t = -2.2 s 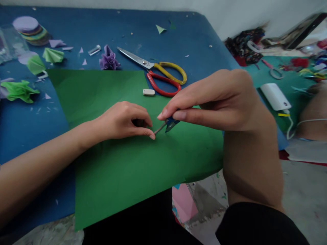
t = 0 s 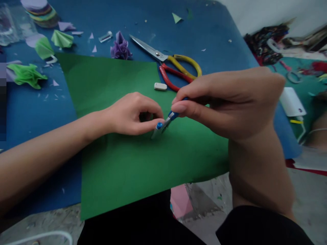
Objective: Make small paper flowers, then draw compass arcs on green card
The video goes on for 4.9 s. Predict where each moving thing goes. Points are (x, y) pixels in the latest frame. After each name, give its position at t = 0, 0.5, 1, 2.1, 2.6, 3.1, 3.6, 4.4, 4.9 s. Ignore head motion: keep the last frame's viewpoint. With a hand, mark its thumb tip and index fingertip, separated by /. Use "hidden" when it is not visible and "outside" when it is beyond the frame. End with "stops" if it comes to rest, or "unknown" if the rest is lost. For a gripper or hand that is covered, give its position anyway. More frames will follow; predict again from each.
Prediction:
blue and silver drawing compass: (169, 120) (168, 120) (173, 113) (152, 87) (106, 107) (102, 101) stops
small white eraser: (160, 86) (160, 86) (160, 86) (160, 86) (156, 83) (130, 126) (113, 128) (117, 130) (127, 122)
left hand: (165, 124)/(159, 125) (169, 121)/(160, 123) (127, 36)/(155, 82) (130, 84)/(137, 79) (94, 111)/(101, 105) (126, 159)/(126, 115) (127, 159)/(126, 112) (126, 164)/(124, 113) (127, 164)/(124, 112)
right hand: (170, 104)/(172, 108) (174, 100)/(174, 104) (179, 85)/(182, 88) (168, 77)/(172, 54) (157, 84)/(155, 80) (135, 127)/(127, 123) (120, 142)/(110, 141) (119, 140)/(118, 138) (125, 126)/(124, 127)

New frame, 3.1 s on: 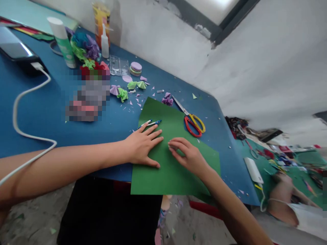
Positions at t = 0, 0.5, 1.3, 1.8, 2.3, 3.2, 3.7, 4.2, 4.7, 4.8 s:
small white eraser: (170, 146) (160, 143) (160, 145) (168, 143) (163, 140) (175, 148) (176, 156) (174, 154) (176, 158) (171, 163)
right hand: (172, 148)/(167, 143) (161, 153)/(155, 151) (161, 152)/(158, 150) (165, 145)/(163, 145) (169, 147)/(165, 146) (177, 153)/(172, 152) (177, 158)/(172, 158) (176, 165)/(171, 164) (176, 166)/(173, 165) (175, 167)/(172, 165)

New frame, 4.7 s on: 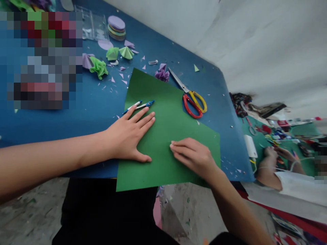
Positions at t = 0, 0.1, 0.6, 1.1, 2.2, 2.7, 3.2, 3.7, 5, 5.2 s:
blue and silver drawing compass: (143, 105) (143, 105) (143, 105) (143, 105) (143, 105) (143, 105) (143, 105) (147, 107) (164, 111) (189, 130)
small white eraser: (172, 144) (167, 151) (164, 148) (149, 139) (156, 150) (156, 148) (170, 148) (206, 140) hidden hidden
right hand: (172, 153)/(169, 152) (171, 154)/(167, 152) (168, 153)/(164, 152) (155, 149)/(150, 148) (159, 155)/(155, 153) (160, 157)/(156, 155) (170, 154)/(166, 153) (205, 141)/(204, 134) (172, 124)/(167, 106) (215, 123)/(205, 113)

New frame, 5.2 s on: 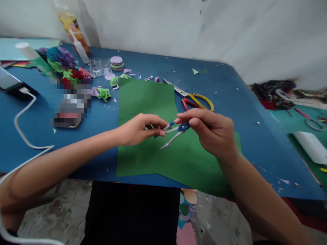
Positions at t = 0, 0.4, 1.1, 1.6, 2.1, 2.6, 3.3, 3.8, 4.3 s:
blue and silver drawing compass: (175, 131) (175, 150) (173, 150) (172, 150) (171, 149) (172, 153) (171, 152) (172, 150) (181, 159)
left hand: (166, 133)/(170, 131) (164, 146)/(171, 146) (162, 145)/(170, 145) (161, 145)/(169, 146) (161, 145)/(168, 145) (163, 148)/(170, 150) (163, 147)/(169, 150) (162, 146)/(169, 147) (159, 141)/(168, 145)
right hand: (190, 120)/(178, 112) (184, 160)/(180, 150) (181, 159)/(177, 151) (180, 160)/(177, 153) (176, 155)/(175, 149) (178, 161)/(174, 153) (175, 159)/(174, 154) (174, 152)/(176, 151) (193, 163)/(190, 161)

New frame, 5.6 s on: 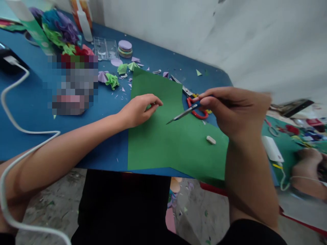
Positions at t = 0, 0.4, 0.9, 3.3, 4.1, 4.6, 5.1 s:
blue and silver drawing compass: (186, 112) (174, 116) (171, 119) (177, 121) (167, 128) (181, 114) (200, 112)
left hand: (155, 106)/(161, 107) (170, 114)/(166, 119) (166, 122)/(161, 122) unknown
right hand: (197, 98)/(198, 98) (188, 109)/(185, 107) (182, 110)/(175, 111) (186, 118)/(194, 121) (173, 118)/(198, 137) (186, 104)/(197, 111) (212, 101)/(213, 95)

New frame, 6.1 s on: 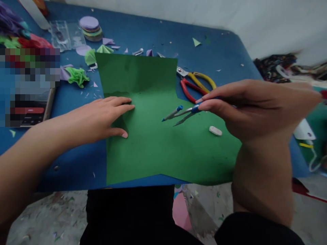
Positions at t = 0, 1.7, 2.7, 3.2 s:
blue and silver drawing compass: (184, 113) (176, 118) (176, 127) (181, 118)
right hand: (197, 99)/(201, 97) (190, 116)/(181, 106) (189, 126)/(187, 130) (191, 111)/(183, 114)

